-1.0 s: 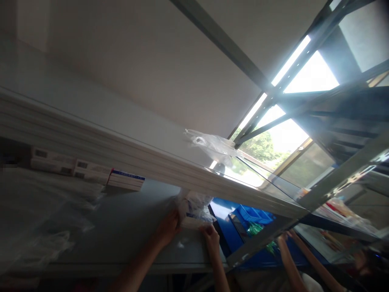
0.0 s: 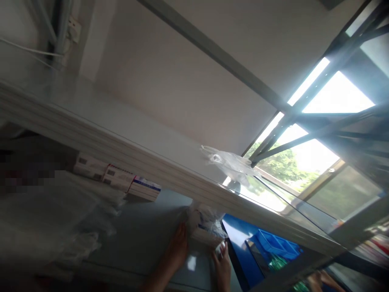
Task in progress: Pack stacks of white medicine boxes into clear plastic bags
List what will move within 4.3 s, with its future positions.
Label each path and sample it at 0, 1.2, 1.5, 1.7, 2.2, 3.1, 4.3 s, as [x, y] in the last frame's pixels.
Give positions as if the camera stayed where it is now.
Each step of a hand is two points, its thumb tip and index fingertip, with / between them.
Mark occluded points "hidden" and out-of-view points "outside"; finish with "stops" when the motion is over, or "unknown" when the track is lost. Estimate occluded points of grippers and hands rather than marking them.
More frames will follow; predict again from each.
clear plastic bag: [61, 215] [61, 215] [61, 209] [64, 209] [69, 206] [146, 200] [139, 222]
left hand: [184, 247]/[189, 228] [53, 229]/[57, 231] [72, 227]/[64, 227] [63, 228]/[65, 229] [73, 217]/[76, 218] [119, 231]/[114, 240] [148, 255]/[156, 254]
right hand: [213, 248]/[221, 240] [86, 238]/[83, 229] [86, 229]/[89, 213] [88, 229]/[84, 206] [89, 224]/[73, 211] unknown

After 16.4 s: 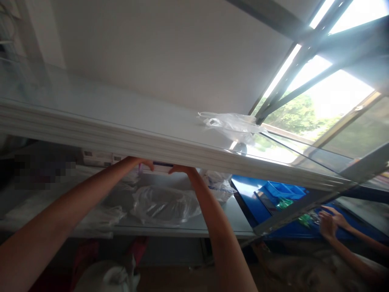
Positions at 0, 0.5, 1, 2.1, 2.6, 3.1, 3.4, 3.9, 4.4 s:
clear plastic bag: [165, 204] [165, 204] [165, 204] [165, 204] [183, 210] [181, 205] [177, 205] [176, 199] [168, 198]
stack of blue-and-white medicine boxes: hidden [186, 185] [179, 210] [176, 205] [176, 208] [175, 208] [171, 205] [170, 198] [164, 202]

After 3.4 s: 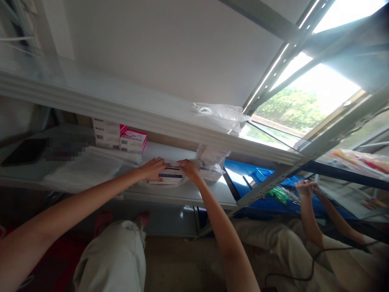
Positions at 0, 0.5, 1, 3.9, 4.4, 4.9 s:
clear plastic bag: [174, 178] [174, 174] [167, 171] [153, 168] [155, 175] [154, 174]
stack of blue-and-white medicine boxes: [170, 175] [169, 171] [164, 171] [154, 175] stops
left hand: [162, 180]/[170, 166] [161, 174]/[167, 161] [144, 177]/[150, 171] [156, 156]/[156, 158] [159, 169]/[159, 170] [159, 161]/[163, 161]

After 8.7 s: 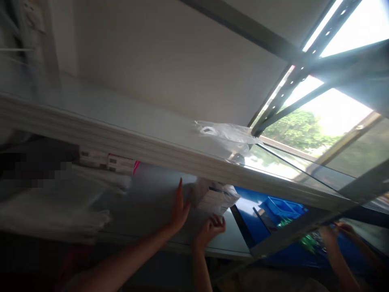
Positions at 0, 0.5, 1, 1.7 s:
left hand: [189, 198]/[183, 181] [142, 194]/[146, 193] unknown
right hand: [208, 217]/[222, 214] [146, 195]/[149, 187] [146, 196]/[146, 190] [145, 198]/[141, 194]

